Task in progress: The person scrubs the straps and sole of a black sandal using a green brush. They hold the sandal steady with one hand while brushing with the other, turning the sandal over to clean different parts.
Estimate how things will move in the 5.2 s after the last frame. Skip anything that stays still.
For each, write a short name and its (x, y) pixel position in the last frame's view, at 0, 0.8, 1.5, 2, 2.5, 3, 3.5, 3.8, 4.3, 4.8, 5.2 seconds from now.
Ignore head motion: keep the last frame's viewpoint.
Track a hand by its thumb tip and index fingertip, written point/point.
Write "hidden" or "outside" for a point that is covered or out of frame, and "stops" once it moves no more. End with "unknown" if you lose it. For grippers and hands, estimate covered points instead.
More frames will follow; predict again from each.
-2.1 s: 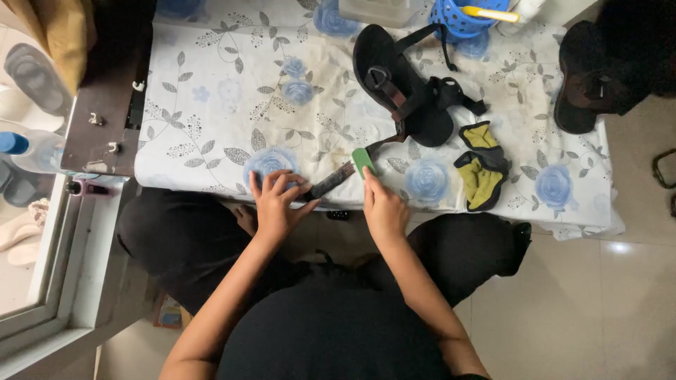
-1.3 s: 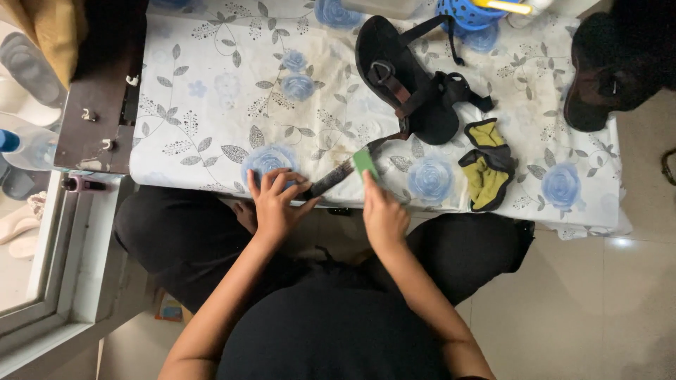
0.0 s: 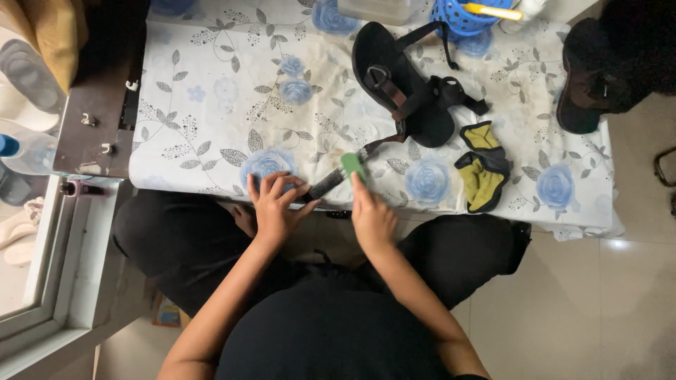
green scrub brush: (354, 169) (319, 196) (344, 170) (356, 169) (343, 178) (323, 194) (396, 134) (412, 53) outside outside (403, 83)
black strapped sandal: (401, 90) (401, 86) (403, 88) (403, 88) (404, 88) (406, 87) (403, 87) (396, 86) (390, 76) (397, 76) (393, 71)
left hand: (314, 201)/(306, 191) (314, 199)/(303, 190) (314, 201)/(307, 190) (315, 199)/(308, 189) (316, 199)/(307, 188) (316, 203)/(308, 191) (316, 203)/(307, 182) (353, 187)/(351, 160) (353, 172)/(360, 155) (343, 168)/(350, 160) (356, 176)/(358, 167)
right hand: (354, 193)/(351, 173) (327, 221)/(320, 203) (345, 197)/(341, 177) (358, 195)/(354, 175) (346, 204)/(339, 183) (331, 218)/(324, 201) (408, 157)/(401, 134) (419, 71)/(421, 50) outside outside (409, 96)/(415, 75)

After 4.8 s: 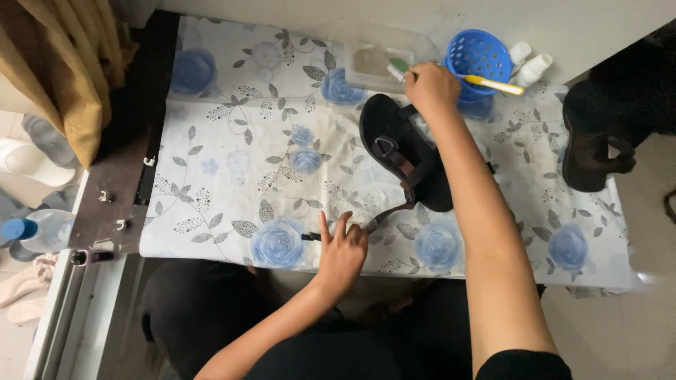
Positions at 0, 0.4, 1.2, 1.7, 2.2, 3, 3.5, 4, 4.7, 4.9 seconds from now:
green scrub brush: (400, 70) (411, 170) (375, 254) (402, 220) (382, 243) (372, 250) (402, 220) (392, 238) (396, 238) (405, 231)
black strapped sandal: (404, 155) (399, 151) (407, 158) (406, 160) (406, 161) (409, 164) (410, 166) (414, 168) stops
left hand: (353, 243)/(360, 235) (366, 251)/(368, 241) (370, 279)/(367, 262) (368, 283)/(365, 264) (369, 287)/(367, 264) (355, 279)/(371, 266) (376, 282)/(372, 263) (374, 280)/(372, 265) (371, 284)/(372, 258) (371, 283)/(371, 258)
right hand: (409, 73)/(408, 78) (417, 183)/(422, 162) (382, 275)/(386, 254) (408, 239)/(415, 219) (387, 262)/(392, 241) (384, 269)/(381, 250) (410, 243)/(407, 226) (402, 271)/(395, 242) (400, 259)/(400, 239) (413, 250)/(412, 233)

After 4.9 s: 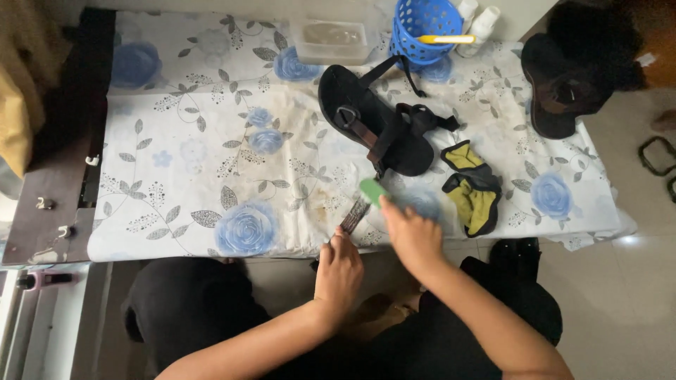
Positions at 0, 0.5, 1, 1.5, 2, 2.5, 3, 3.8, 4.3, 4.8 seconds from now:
green scrub brush: (374, 193) (368, 196) (362, 213) (374, 183) (352, 218) (372, 195) (370, 185) (362, 204) (346, 235) (373, 198)
left hand: (348, 257)/(343, 229) (347, 254)/(343, 228) (350, 253)/(345, 229) (349, 254)/(344, 229) (350, 254)/(347, 231) (351, 255)/(345, 230) (353, 253)/(347, 236) (344, 249)/(341, 241) (330, 255)/(330, 249) (314, 256)/(315, 257)
right hand: (385, 212)/(382, 195) (375, 218)/(372, 205) (373, 236)/(371, 220) (382, 209)/(379, 190) (362, 237)/(359, 223) (382, 217)/(380, 203) (381, 213)/(372, 199) (370, 227)/(363, 218) (362, 258)/(352, 250) (387, 218)/(379, 207)

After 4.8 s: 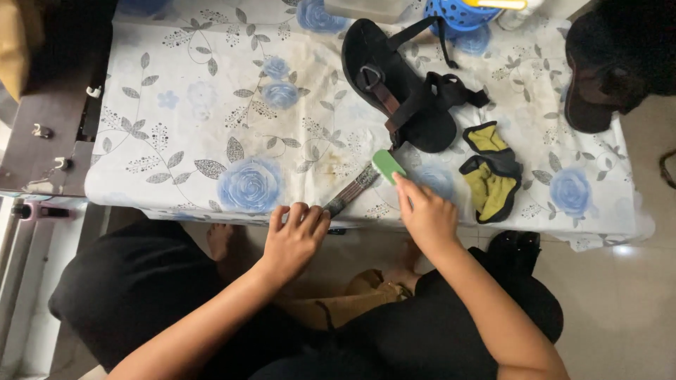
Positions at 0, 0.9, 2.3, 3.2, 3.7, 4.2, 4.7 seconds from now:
green scrub brush: (389, 168) (349, 199) (393, 158) (365, 195) (368, 185) (387, 157) (391, 151)
black strapped sandal: (398, 90) (394, 89) (391, 89) (396, 90) (393, 91) (389, 92) (385, 95)
left hand: (322, 219)/(323, 220) (321, 216)/(322, 216) (319, 220)/(321, 216) (318, 225)/(322, 215) (318, 221)/(320, 218) (309, 213)/(312, 215) (311, 209)/(311, 212)
right hand: (400, 190)/(394, 178) (363, 225)/(351, 211) (402, 184)/(396, 167) (374, 234)/(367, 202) (379, 216)/(370, 190) (395, 185)/(390, 165) (399, 175)/(392, 160)

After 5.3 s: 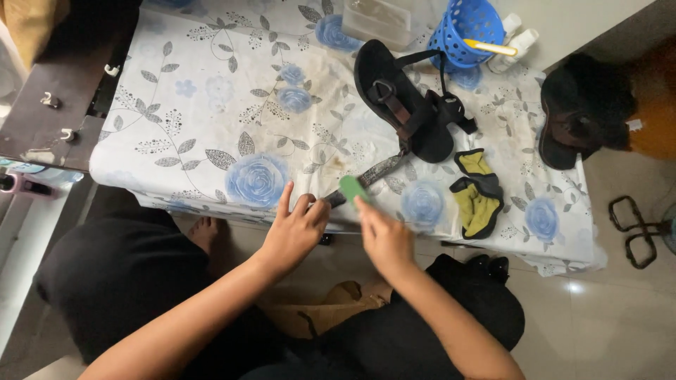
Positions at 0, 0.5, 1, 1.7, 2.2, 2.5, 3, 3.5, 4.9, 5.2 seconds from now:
green scrub brush: (354, 192) (339, 203) (374, 178) (376, 175) (376, 167) (368, 170) (367, 171) (329, 204) (349, 185) (367, 175)
left hand: (321, 213)/(325, 209) (321, 210)/(323, 215) (320, 211)/(320, 210) (314, 202)/(308, 202) (315, 204)/(309, 202) (314, 204)/(309, 204) (322, 213)/(312, 204) (310, 208)/(306, 195) (315, 211)/(307, 200) (315, 212)/(306, 201)
right hand: (364, 218)/(356, 199) (350, 229)/(340, 214) (377, 200)/(371, 182) (383, 198)/(376, 182) (381, 193)/(375, 175) (376, 193)/(367, 175) (373, 197)/(364, 179) (339, 229)/(335, 219) (357, 208)/(351, 199) (373, 198)/(371, 188)

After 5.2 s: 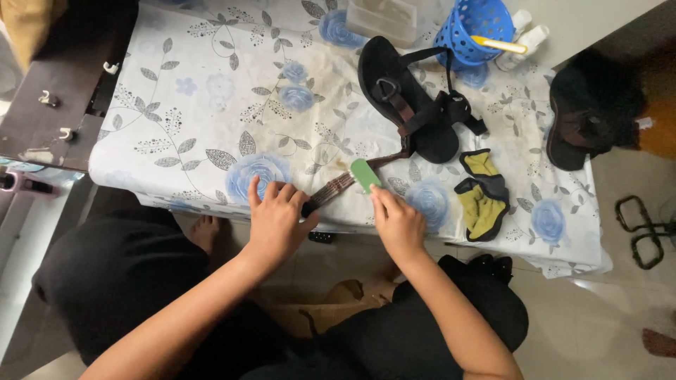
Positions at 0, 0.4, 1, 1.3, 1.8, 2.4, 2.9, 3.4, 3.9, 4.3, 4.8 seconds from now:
green scrub brush: (365, 176) (371, 172) (328, 204) (342, 191) (328, 200) (373, 166) (354, 181) (331, 202) (360, 177) (341, 195) (365, 178)
right hand: (371, 199)/(370, 190) (374, 199)/(370, 190) (341, 226)/(338, 219) (350, 214)/(345, 206) (342, 222)/(338, 215) (379, 189)/(376, 177) (364, 204)/(358, 194) (343, 226)/(339, 218) (367, 204)/(364, 195) (350, 217)/(348, 212) (373, 203)/(368, 192)

